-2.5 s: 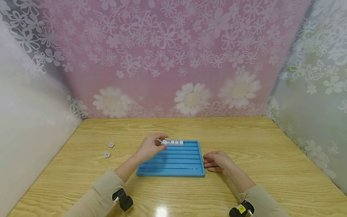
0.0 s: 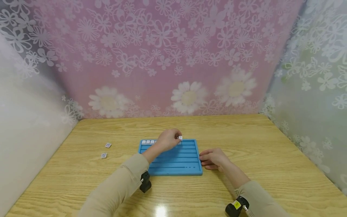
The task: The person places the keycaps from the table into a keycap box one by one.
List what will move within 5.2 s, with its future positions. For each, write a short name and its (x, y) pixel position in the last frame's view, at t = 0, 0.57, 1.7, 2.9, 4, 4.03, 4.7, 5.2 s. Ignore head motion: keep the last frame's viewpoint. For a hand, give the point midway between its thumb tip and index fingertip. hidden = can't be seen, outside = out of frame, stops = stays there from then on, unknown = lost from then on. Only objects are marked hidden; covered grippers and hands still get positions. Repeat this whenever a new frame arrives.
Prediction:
left hand: (185, 138) (188, 139) (190, 141) (189, 143) (189, 139) (188, 139) (179, 134) (151, 132)

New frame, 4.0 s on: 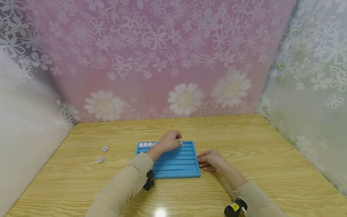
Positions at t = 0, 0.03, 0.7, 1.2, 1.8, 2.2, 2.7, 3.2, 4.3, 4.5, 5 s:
white keycap: (105, 149) (105, 149) (105, 149) (105, 149) (105, 149) (105, 149) (105, 148) (105, 148) (114, 143) (118, 143) (124, 143)
left hand: (186, 141) (185, 140) (175, 136) (147, 134) (116, 137) (110, 143) (110, 147) (110, 148) (121, 142) (124, 142) (131, 143)

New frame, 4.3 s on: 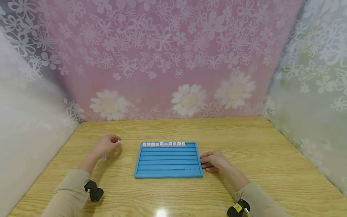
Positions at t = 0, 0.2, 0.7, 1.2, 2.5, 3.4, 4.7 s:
white keycap: (119, 142) (122, 142) (128, 142) (137, 141) (153, 143) (162, 142) (178, 138)
left hand: (125, 141) (128, 141) (134, 142) (142, 142) (159, 143) (169, 143) (184, 138)

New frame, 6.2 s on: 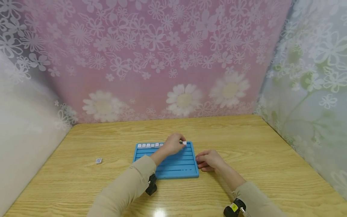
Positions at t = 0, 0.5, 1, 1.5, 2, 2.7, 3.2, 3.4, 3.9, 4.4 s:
left hand: (189, 143) (189, 144) (188, 144) (188, 144) (188, 145) (188, 145) (188, 144) (188, 144) (188, 143) (176, 137)

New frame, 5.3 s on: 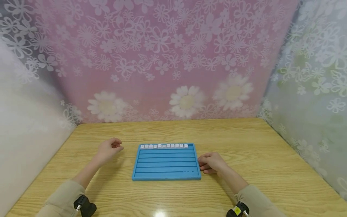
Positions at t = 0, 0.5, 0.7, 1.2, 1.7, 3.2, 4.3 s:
white keycap: (102, 161) (102, 161) (102, 161) (102, 160) (102, 159) (124, 149) (145, 150)
left hand: (127, 146) (109, 152) (107, 156) (108, 159) (108, 159) (131, 149) (152, 150)

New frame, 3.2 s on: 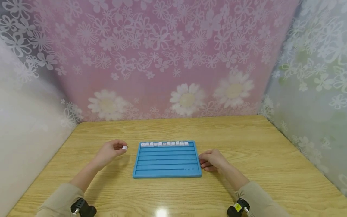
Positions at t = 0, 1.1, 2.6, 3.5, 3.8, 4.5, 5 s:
white keycap: (125, 148) (145, 149) (166, 147) (178, 144) (182, 143) (189, 141) (192, 140)
left hand: (131, 148) (152, 148) (172, 147) (183, 144) (188, 143) (194, 141) (197, 140)

